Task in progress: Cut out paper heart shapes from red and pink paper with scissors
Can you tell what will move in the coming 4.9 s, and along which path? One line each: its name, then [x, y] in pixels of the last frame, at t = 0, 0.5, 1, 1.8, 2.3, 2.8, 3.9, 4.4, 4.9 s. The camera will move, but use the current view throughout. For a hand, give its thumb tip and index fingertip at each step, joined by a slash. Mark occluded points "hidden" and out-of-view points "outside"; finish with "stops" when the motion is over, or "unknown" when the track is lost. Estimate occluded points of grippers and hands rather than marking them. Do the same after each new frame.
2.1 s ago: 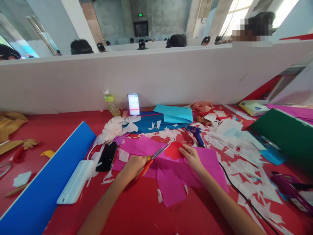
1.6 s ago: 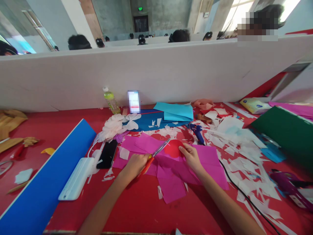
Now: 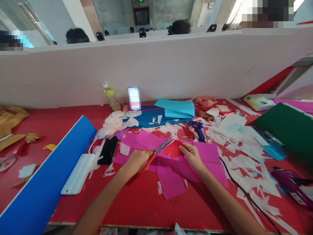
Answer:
scissors with yellow and red handles: [155, 152] [152, 149] [155, 152] [155, 152] [154, 153] [154, 153] [151, 153] [141, 149] [141, 150]
red paper heart: [174, 149] [174, 148] [173, 150] [173, 151] [172, 151] [172, 151] [171, 151] [171, 150] [168, 154]
left hand: [148, 159]/[151, 154] [148, 156]/[150, 151] [148, 156]/[152, 153] [147, 157]/[149, 156] [148, 157]/[149, 157] [147, 157]/[148, 157] [146, 156]/[147, 156] [141, 154]/[137, 152] [161, 153]/[161, 154]
right hand: [179, 146]/[180, 151] [179, 145]/[178, 149] [179, 146]/[180, 152] [177, 147]/[180, 152] [177, 147]/[179, 152] [176, 148]/[178, 152] [176, 148]/[177, 152] [176, 148]/[177, 152] [173, 151]/[175, 154]

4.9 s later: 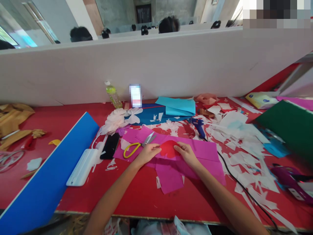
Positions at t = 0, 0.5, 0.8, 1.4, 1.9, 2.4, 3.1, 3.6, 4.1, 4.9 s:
scissors with yellow and red handles: [142, 145] [142, 145] [142, 145] [142, 145] [142, 145] [142, 145] [143, 146] [142, 141] [154, 148] [159, 147]
red paper heart: [168, 149] [168, 152] [168, 155] [167, 153] [167, 155] [169, 158] [172, 150] [175, 144] [178, 143] [178, 143]
left hand: [161, 149]/[162, 149] [159, 150]/[154, 154] [159, 152]/[154, 156] [162, 151]/[163, 145] [162, 151]/[161, 155] [162, 154]/[161, 158] [141, 155]/[137, 149] [139, 149]/[140, 146] [149, 155]/[152, 150] [152, 152]/[154, 150]
right hand: [173, 146]/[175, 150] [171, 150]/[169, 148] [171, 149]/[169, 150] [172, 147]/[171, 149] [171, 149]/[169, 149] [170, 152]/[171, 157] [176, 145]/[176, 150] [180, 141]/[182, 145] [183, 141]/[181, 142] [183, 141]/[181, 142]

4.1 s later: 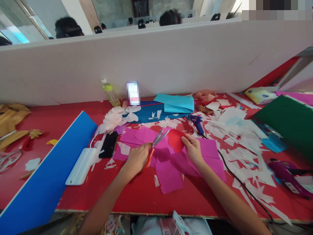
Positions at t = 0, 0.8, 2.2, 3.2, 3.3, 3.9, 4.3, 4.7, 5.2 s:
red paper heart: [176, 140] [176, 141] [176, 141] [175, 142] [174, 142] [173, 144] [173, 144] [172, 145] [170, 147]
right hand: [182, 138]/[179, 139] [181, 138]/[179, 140] [181, 138]/[179, 140] [180, 139]/[178, 141] [180, 139]/[178, 141] [178, 140]/[177, 142] [178, 140]/[176, 142] [177, 140]/[176, 143] [175, 141]/[174, 144]

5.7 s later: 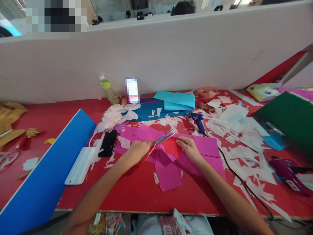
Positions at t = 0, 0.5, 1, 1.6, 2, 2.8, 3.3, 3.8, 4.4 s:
scissors with yellow and red handles: [155, 144] [154, 145] [144, 139] [144, 139] [144, 139] [145, 139] [142, 138] [154, 143] [156, 145]
red paper heart: [170, 146] [170, 146] [169, 146] [167, 147] [167, 150] [170, 144] [172, 140] [174, 139] [175, 139]
left hand: [149, 149]/[151, 146] [146, 148]/[147, 147] [143, 140]/[140, 141] [160, 142]/[153, 144] [160, 144]/[154, 145] [141, 147]/[140, 141] [142, 144]/[138, 142] [146, 149]/[149, 145] [147, 150]/[150, 148]
right hand: [175, 141]/[174, 144] [175, 140]/[174, 143] [173, 141]/[173, 145] [172, 142]/[169, 142] [172, 145]/[170, 145] [175, 140]/[174, 144] [178, 137]/[178, 142] [181, 136]/[179, 139] [180, 137]/[179, 138]

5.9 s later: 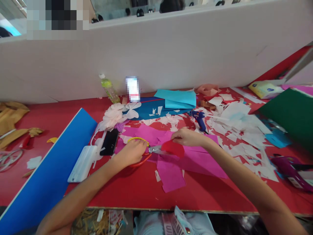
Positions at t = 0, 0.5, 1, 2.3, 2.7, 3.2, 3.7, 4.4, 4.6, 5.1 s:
red paper heart: [173, 149] [174, 150] [174, 151] [175, 148] [176, 148] [175, 148] [175, 147] [168, 140] [167, 142] [167, 142]
long magenta paper sheet: [196, 159] [196, 159] [197, 160] [194, 159] [194, 159] [193, 159] [193, 159] [190, 157] [189, 157] [189, 160]
left hand: [143, 151]/[147, 148] [142, 152]/[147, 149] [143, 154]/[147, 153] [142, 158]/[150, 149] [141, 158]/[149, 149] [142, 157]/[149, 148] [144, 157]/[149, 148] [144, 152]/[145, 143] stops
right hand: [175, 140]/[174, 145] [176, 142]/[174, 148] [176, 142]/[175, 148] [177, 141]/[181, 145] [178, 140]/[180, 144] [178, 141]/[180, 144] [178, 139]/[181, 144] [173, 134]/[174, 138] [171, 137]/[170, 140] [171, 137]/[170, 140]

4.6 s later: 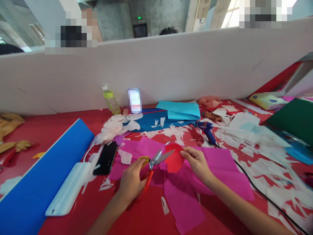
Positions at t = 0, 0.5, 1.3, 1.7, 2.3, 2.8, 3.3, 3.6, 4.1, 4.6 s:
scissors with yellow and red handles: [151, 164] [152, 164] [152, 164] [152, 163] [151, 163] [152, 163] [148, 161] [152, 159] [158, 158] [162, 157]
long magenta paper sheet: [205, 178] [206, 182] [207, 184] [207, 184] [206, 184] [206, 184] [206, 185] [208, 184] [212, 183] [212, 181]
left hand: [147, 171]/[148, 159] [147, 171]/[148, 160] [147, 171]/[149, 162] [148, 171]/[149, 162] [146, 171]/[149, 163] [147, 170]/[148, 162] [140, 172]/[144, 157] [146, 169]/[149, 155] [151, 170]/[156, 158] [156, 167]/[158, 156]

